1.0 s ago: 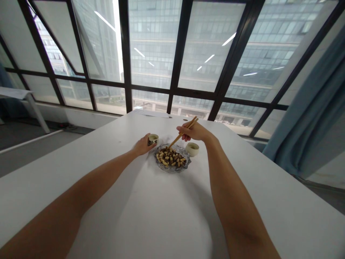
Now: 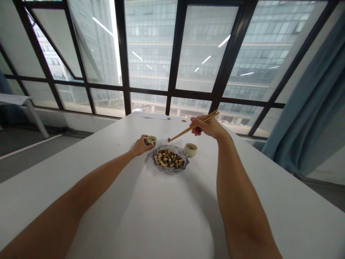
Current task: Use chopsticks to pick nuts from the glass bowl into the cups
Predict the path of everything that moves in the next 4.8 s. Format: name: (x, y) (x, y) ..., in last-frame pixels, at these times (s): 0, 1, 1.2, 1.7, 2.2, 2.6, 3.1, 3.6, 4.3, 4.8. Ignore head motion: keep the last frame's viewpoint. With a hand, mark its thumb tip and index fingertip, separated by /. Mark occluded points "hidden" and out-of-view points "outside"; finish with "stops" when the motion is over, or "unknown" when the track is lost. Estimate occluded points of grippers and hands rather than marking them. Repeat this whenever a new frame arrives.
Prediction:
wooden chopsticks: (194, 127) (190, 125) (186, 128) (186, 132) (186, 134) (190, 132) (190, 133) (190, 133) (193, 127) (188, 130)
small clear plastic cup: (162, 141) (169, 134) (169, 136) (165, 139) stops
pale nut: hidden hidden hidden hidden hidden hidden hidden hidden (170, 139) (165, 147)
left hand: (154, 146)/(148, 137) (169, 141)/(171, 128) (170, 141)/(170, 127) (169, 141)/(166, 132) (155, 143)/(149, 135) (155, 145)/(149, 135) (156, 145)/(150, 135) (155, 145)/(150, 135) (156, 145)/(150, 135) (154, 148)/(153, 136)
right hand: (188, 117)/(191, 127) (184, 119)/(187, 127) (179, 125)/(184, 131) (180, 123)/(185, 133) (179, 127)/(184, 135) (184, 123)/(189, 132) (182, 124)/(188, 134) (182, 125)/(188, 134) (188, 115)/(190, 127) (184, 122)/(185, 131)

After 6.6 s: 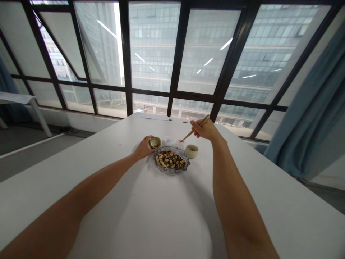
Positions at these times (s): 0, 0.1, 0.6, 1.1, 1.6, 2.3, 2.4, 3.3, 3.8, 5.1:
wooden chopsticks: (195, 129) (194, 129) (193, 132) (200, 128) (200, 128) (184, 129) (179, 130) (174, 131) (197, 127) (186, 138)
left hand: (156, 149)/(154, 138) (156, 149)/(153, 137) (155, 147)/(150, 138) (179, 146)/(178, 135) (179, 146)/(184, 138) (157, 147)/(153, 138) (158, 148)/(156, 137) (159, 148)/(157, 135) (157, 146)/(152, 136) (158, 145)/(150, 135)
right hand: (189, 121)/(193, 130) (188, 123)/(192, 131) (188, 125)/(191, 134) (195, 119)/(197, 129) (196, 120)/(198, 129) (179, 120)/(182, 130) (172, 123)/(175, 131) (166, 127)/(170, 135) (190, 122)/(195, 130) (177, 131)/(185, 140)

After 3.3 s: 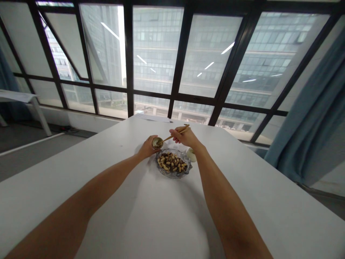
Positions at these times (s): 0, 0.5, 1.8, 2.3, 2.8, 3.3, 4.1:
wooden chopsticks: (176, 134) (199, 130) (188, 142) (191, 136) (192, 134) (189, 139) (196, 157)
right hand: (168, 130)/(172, 137) (192, 125)/(197, 133) (179, 134)/(187, 143) (185, 128)/(189, 138) (185, 125)/(189, 135) (181, 134)/(187, 140) (195, 150)/(194, 157)

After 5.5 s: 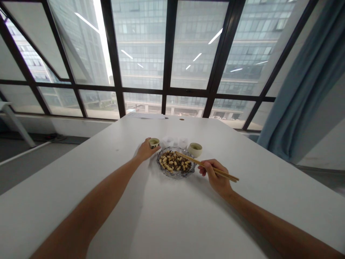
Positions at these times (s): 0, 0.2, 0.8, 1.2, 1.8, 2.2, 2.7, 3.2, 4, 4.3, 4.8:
wooden chopsticks: (208, 166) (208, 167) (205, 178) (205, 171) (211, 165) (210, 164) (204, 156) (205, 146) (205, 155) (208, 151) (212, 146)
small brown nut piece: (177, 153) (177, 152) (177, 156) (176, 152) (181, 150) (180, 148) (176, 141) hidden hidden hidden hidden
left hand: (159, 147)/(152, 138) (159, 147)/(152, 138) (157, 150)/(154, 137) (158, 147)/(153, 136) (162, 142)/(156, 133) (170, 143)/(166, 132) (168, 145)/(168, 131) (169, 145)/(167, 134) (155, 144)/(149, 136) (155, 147)/(146, 137) (155, 149)/(149, 138)
right hand: (204, 161)/(201, 165) (205, 161)/(201, 165) (195, 180)/(193, 176) (199, 169)/(198, 170) (209, 159)/(204, 163) (208, 158)/(204, 162) (201, 153)/(198, 155) (206, 139)/(198, 146) (200, 151)/(204, 162) (202, 146)/(203, 156) (210, 136)/(207, 146)

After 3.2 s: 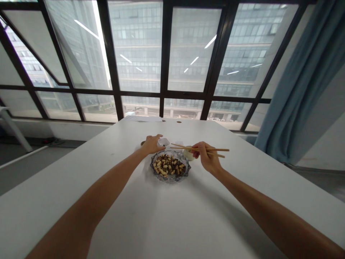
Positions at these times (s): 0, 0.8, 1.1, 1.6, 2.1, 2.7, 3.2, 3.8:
wooden chopsticks: (198, 150) (197, 158) (201, 155) (205, 149) (200, 172) (202, 157) (200, 150) (209, 142)
dark nut piece: hidden hidden hidden (174, 154) (166, 147) (174, 145) (172, 142) (179, 147)
left hand: (165, 148)/(163, 137) (150, 148)/(145, 139) (150, 150)/(142, 141) (151, 153)/(145, 142) (148, 154)/(148, 142) (153, 153)/(147, 143) (153, 150)/(146, 143) (166, 147)/(165, 134)
right hand: (198, 142)/(192, 150) (192, 155)/(197, 165) (194, 150)/(196, 160) (202, 139)/(200, 149) (187, 169)/(187, 172) (193, 152)/(193, 159) (194, 143)/(192, 150) (208, 133)/(204, 141)

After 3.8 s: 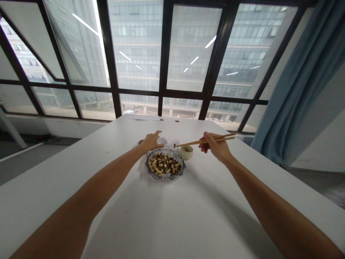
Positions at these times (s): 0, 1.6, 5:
wooden chopsticks: (205, 141) (194, 149) (189, 153)
left hand: (163, 146)/(162, 132) (148, 146)/(142, 141) (148, 147)/(142, 142)
right hand: (203, 131)/(200, 141) (187, 140)/(188, 151) (178, 148)/(183, 157)

